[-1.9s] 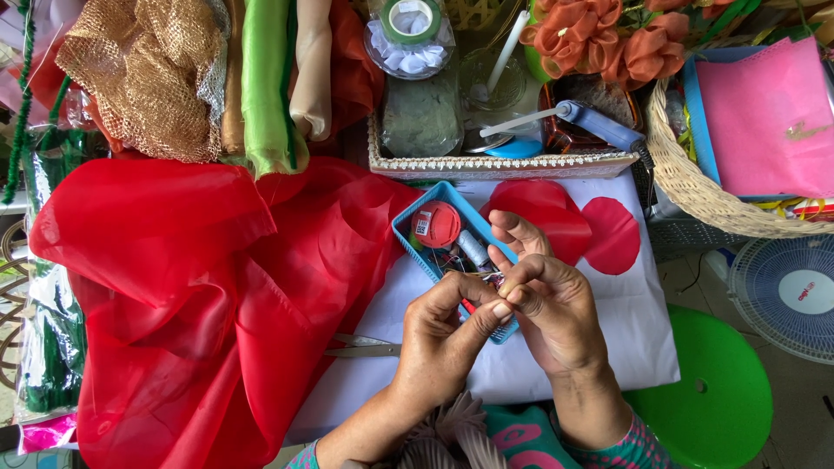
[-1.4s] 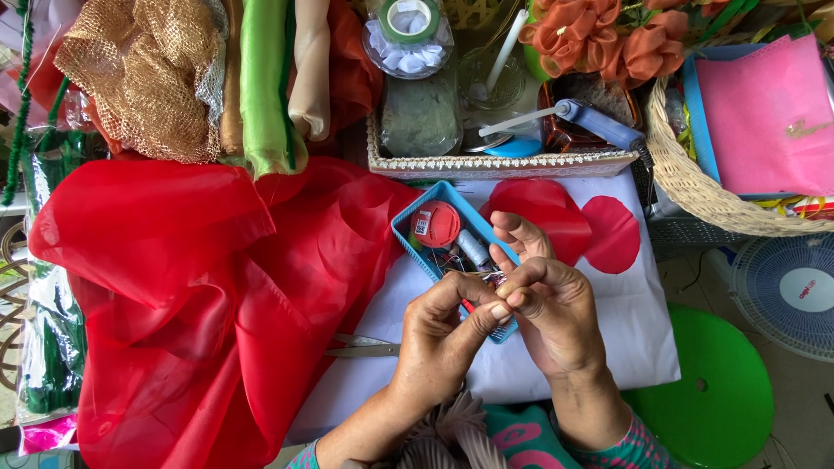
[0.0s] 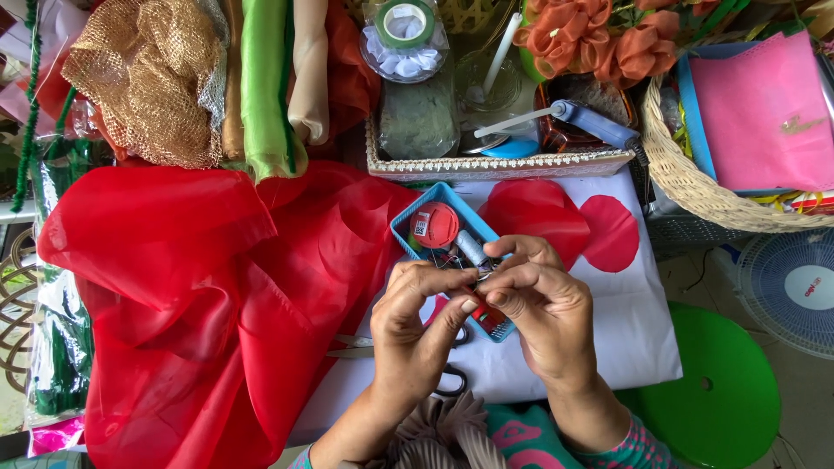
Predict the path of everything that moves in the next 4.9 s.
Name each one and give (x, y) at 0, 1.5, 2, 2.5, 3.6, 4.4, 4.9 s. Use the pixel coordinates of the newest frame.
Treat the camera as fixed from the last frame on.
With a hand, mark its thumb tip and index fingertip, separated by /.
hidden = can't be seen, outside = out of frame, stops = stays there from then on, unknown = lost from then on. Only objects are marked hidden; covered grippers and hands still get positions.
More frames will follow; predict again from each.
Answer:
thin sewing needle with thread: (477, 280) (477, 281) (469, 281) (481, 281) (471, 297) (489, 301) (492, 303)
left hand: (474, 299)/(468, 280) (469, 294)/(470, 276) (466, 292)/(463, 300) (465, 297)/(465, 289) (464, 294)/(465, 307) (489, 313)/(483, 313) (495, 314)/(489, 318)
right hand: (491, 296)/(487, 290) (486, 293)/(485, 291) (476, 301)/(485, 278) (492, 298)/(496, 285) (480, 308)/(484, 295) (499, 290)/(494, 301) (504, 294)/(497, 308)

